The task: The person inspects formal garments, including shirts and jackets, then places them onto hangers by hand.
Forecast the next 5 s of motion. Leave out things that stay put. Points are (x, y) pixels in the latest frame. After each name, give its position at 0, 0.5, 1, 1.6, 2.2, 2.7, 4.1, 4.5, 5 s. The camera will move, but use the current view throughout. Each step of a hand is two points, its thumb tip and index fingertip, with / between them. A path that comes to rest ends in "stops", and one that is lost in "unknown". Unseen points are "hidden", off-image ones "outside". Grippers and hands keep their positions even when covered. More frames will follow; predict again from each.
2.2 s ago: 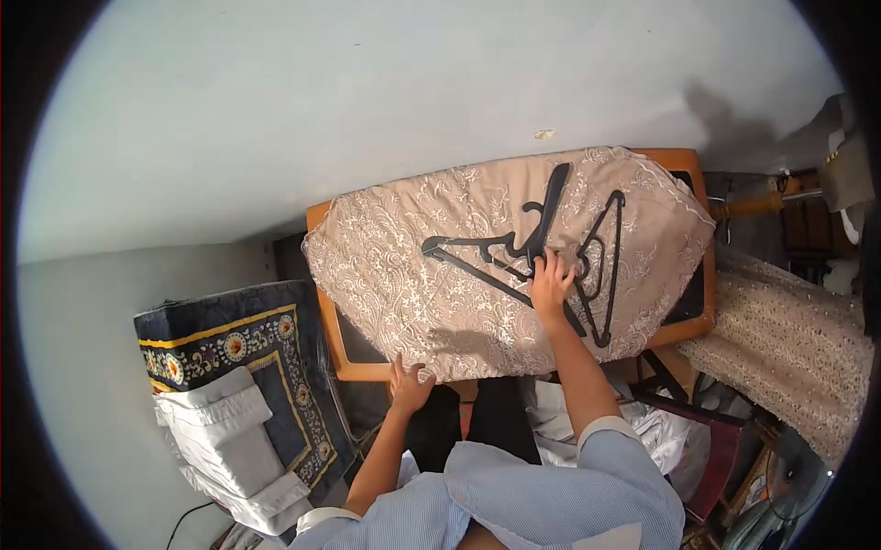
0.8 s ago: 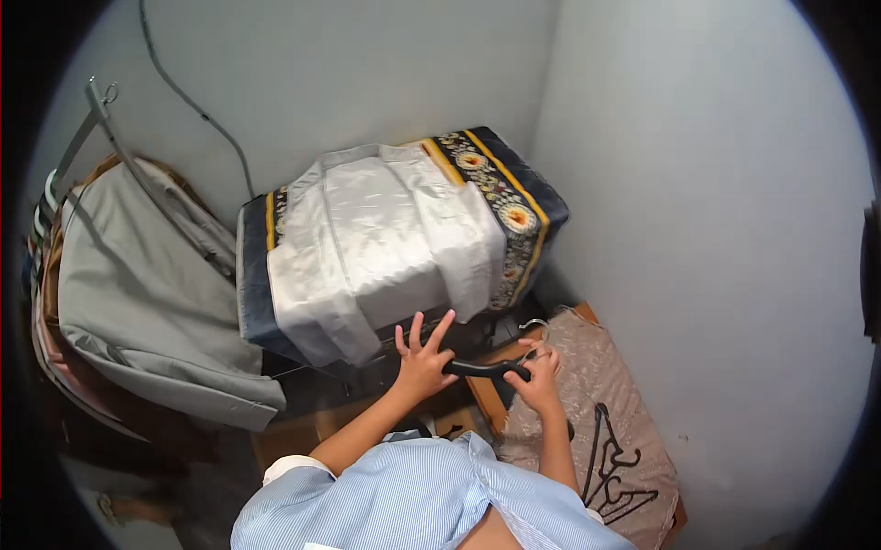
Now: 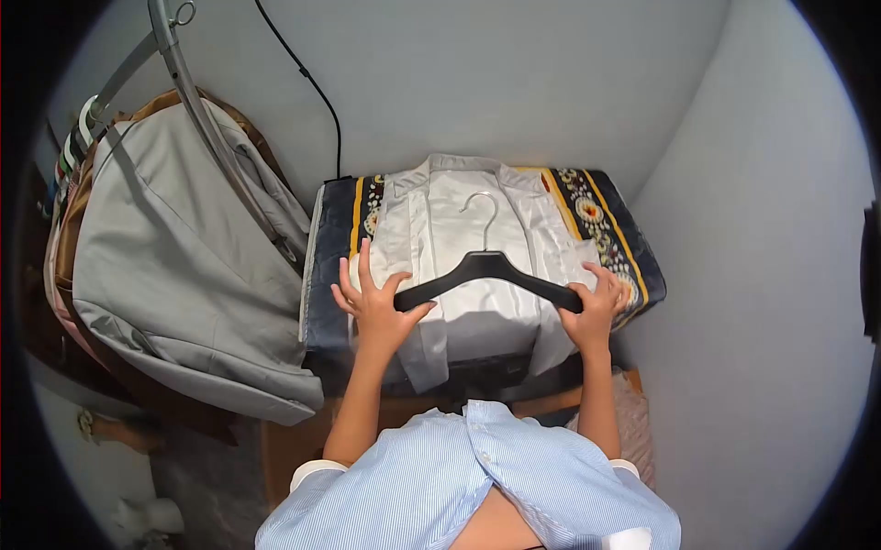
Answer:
wide black hanger with metal hook: (486, 265) (545, 188) (492, 183) (454, 172) (446, 170) (441, 171) (478, 164) stops
left hand: (430, 306)/(407, 281) (437, 253)/(419, 252) (422, 240)/(416, 242) (442, 194)/(424, 171) (436, 186)/(426, 174) (433, 187)/(424, 174) (408, 249)/(379, 242) (402, 295)/(386, 300) (419, 286)/(413, 288)
right hand: (561, 302)/(569, 293) (590, 240)/(604, 238) (545, 229)/(558, 225) (511, 212)/(521, 206) (537, 214)/(566, 196) (542, 239)/(557, 237) (558, 265)/(569, 257) (561, 266)/(574, 275) (575, 280)/(585, 289)

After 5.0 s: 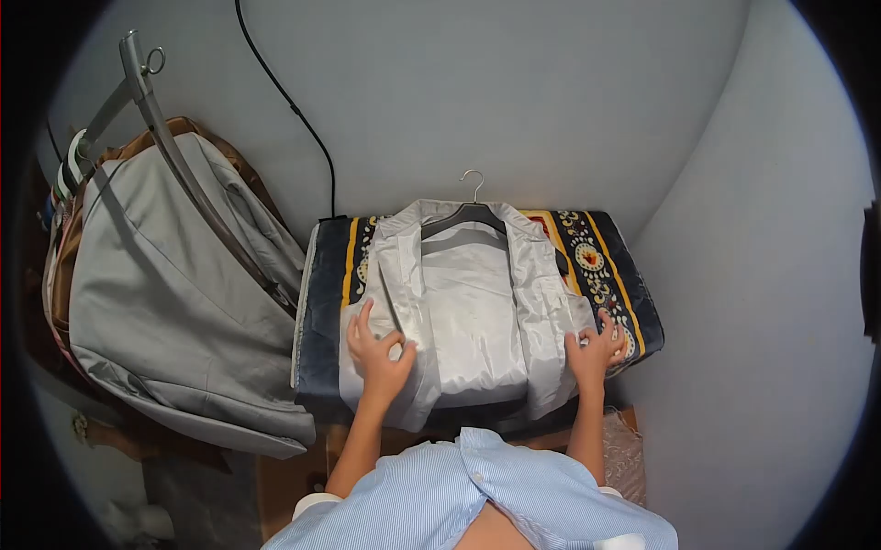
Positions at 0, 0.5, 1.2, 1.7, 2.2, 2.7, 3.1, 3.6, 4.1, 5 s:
silver satin vest: (468, 313) (476, 309) (471, 310) (472, 312) (474, 314) (477, 320) (477, 323) (480, 311) (482, 303) (479, 304)
left hand: (409, 347)/(402, 349) (491, 387)/(483, 373) (390, 361)/(353, 335) (412, 379)/(395, 359) (473, 410)/(461, 413) (461, 398)/(456, 397) (448, 360)/(435, 331) (482, 294)/(475, 283) (481, 276)/(476, 277) (478, 265)/(473, 268)
right hand: (569, 338)/(579, 347) (499, 361)/(510, 352) (542, 368)/(550, 371) (479, 404)/(489, 389) (528, 399)/(534, 403) (484, 431)/(495, 410) (522, 337)/(533, 328) (512, 274)/(525, 278) (517, 273)/(526, 273) (487, 267)/(491, 267)

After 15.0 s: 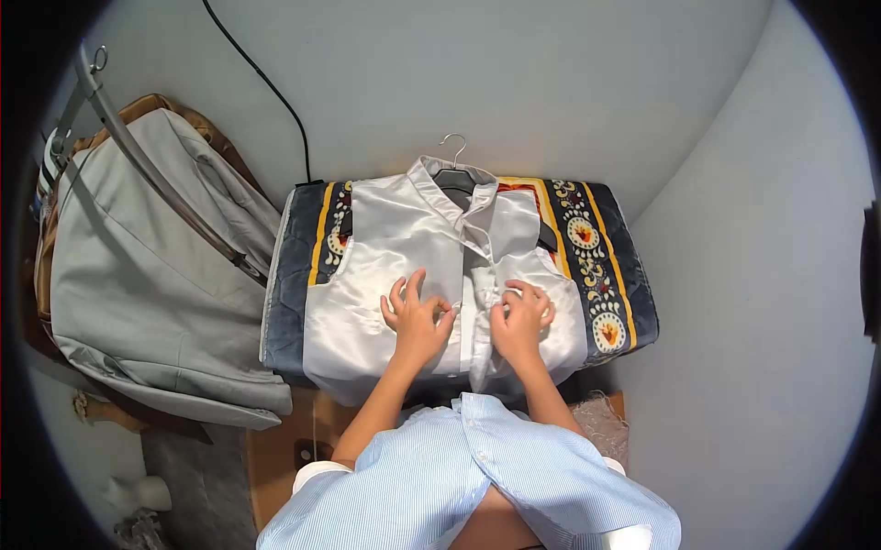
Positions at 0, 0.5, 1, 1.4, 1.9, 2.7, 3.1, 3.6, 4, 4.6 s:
silver satin vest: (457, 279) (451, 286) (451, 290) (449, 290) (450, 290) (449, 291) (449, 291) (447, 295) (450, 298) (451, 305)
left hand: (452, 315)/(446, 314) (448, 317)/(442, 317) (454, 312)/(449, 312) (452, 311)/(449, 310) (453, 311)/(444, 306) (449, 302)/(445, 305) (451, 309)/(446, 307) (438, 328)/(430, 326) (432, 377)/(438, 373) (461, 385)/(448, 378)
right hand: (496, 308)/(500, 310) (479, 313)/(482, 312) (462, 317)/(469, 314) (457, 315)/(463, 310) (462, 313)/(465, 308) (454, 311)/(461, 310) (464, 309)/(465, 306) (459, 349)/(470, 338) (461, 385)/(471, 382) (460, 393)/(468, 390)

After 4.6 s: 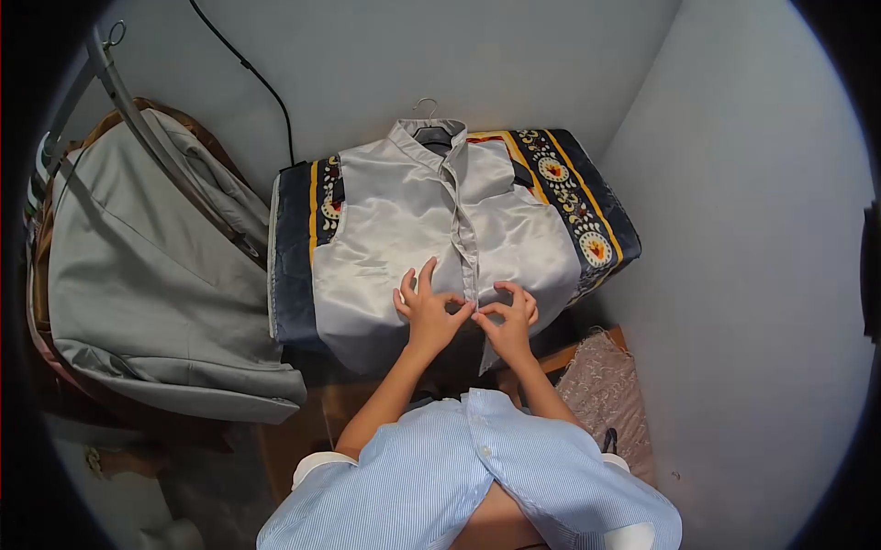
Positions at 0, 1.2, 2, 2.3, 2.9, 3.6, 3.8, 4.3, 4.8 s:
left hand: (473, 308)/(459, 306) (464, 318)/(456, 313) (470, 311)/(462, 315) (470, 309)/(461, 311) (468, 307)/(461, 311) (472, 311)/(467, 312) (470, 318)/(467, 316) (492, 356)/(484, 349) unknown
right hand: (474, 319)/(480, 315) (482, 312)/(491, 308) (483, 318)/(479, 311) (483, 314)/(483, 310) (476, 311)/(482, 309) (478, 328)/(495, 317) (484, 336)/(496, 334) (492, 346)/(493, 343) (503, 339)/(506, 336)

